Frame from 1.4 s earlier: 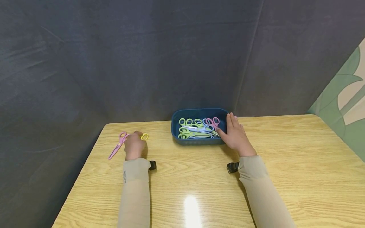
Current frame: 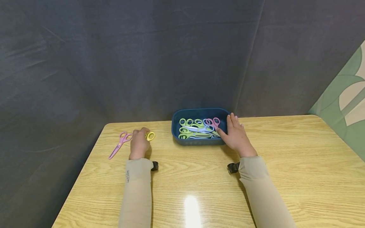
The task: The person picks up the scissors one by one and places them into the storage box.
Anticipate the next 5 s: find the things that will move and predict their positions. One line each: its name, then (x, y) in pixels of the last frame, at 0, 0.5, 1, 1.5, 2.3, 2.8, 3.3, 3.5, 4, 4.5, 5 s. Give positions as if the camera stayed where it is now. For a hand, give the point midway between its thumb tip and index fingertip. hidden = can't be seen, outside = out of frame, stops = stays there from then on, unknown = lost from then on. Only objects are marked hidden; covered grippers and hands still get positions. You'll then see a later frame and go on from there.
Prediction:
yellow scissors: (145, 140) (148, 139) (151, 139) (153, 139) (154, 133) (158, 131) (162, 130) (163, 129) (170, 128) (176, 127) (179, 125)
left hand: (151, 137) (150, 134) (153, 141) (157, 139) (158, 132) (162, 129) (166, 129) (167, 130) (174, 128) (181, 126) (182, 127)

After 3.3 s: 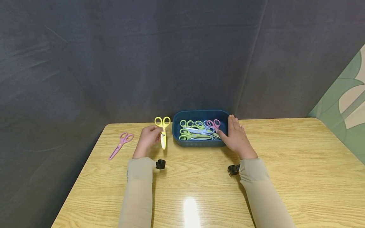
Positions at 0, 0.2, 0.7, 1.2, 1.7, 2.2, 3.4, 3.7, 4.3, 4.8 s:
yellow scissors: (163, 130) (164, 130) (171, 129) (177, 128) (180, 126) (187, 129) (192, 128) stops
left hand: (167, 130) (168, 130) (175, 129) (181, 128) (183, 128) (184, 127) (192, 134) (192, 133) (191, 131) (189, 135)

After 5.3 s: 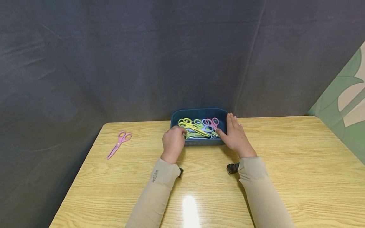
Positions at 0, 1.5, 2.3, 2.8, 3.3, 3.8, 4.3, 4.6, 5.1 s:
pink scissors: (119, 144) (119, 144) (119, 144) (119, 144) (120, 142) (122, 142) (124, 142) (126, 142) (127, 141)
left hand: (188, 132) (164, 125) (139, 129) (132, 135) (127, 141) (126, 144) (127, 144) (128, 144) (131, 143)

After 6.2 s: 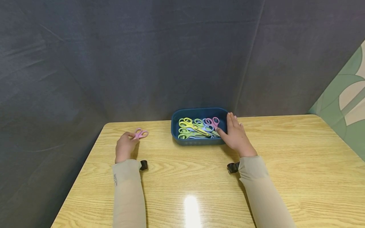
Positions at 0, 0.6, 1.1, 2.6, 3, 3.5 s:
pink scissors: (136, 137) (140, 136) (144, 134) (156, 122) (160, 120) (167, 120)
left hand: (140, 138) (144, 136) (148, 134) (159, 123) (162, 122) (170, 122)

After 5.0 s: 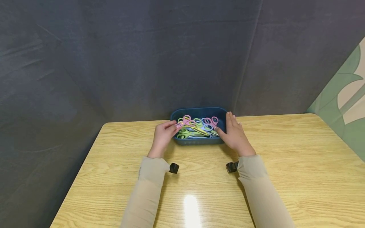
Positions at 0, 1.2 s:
left hand: (180, 124) (189, 129)

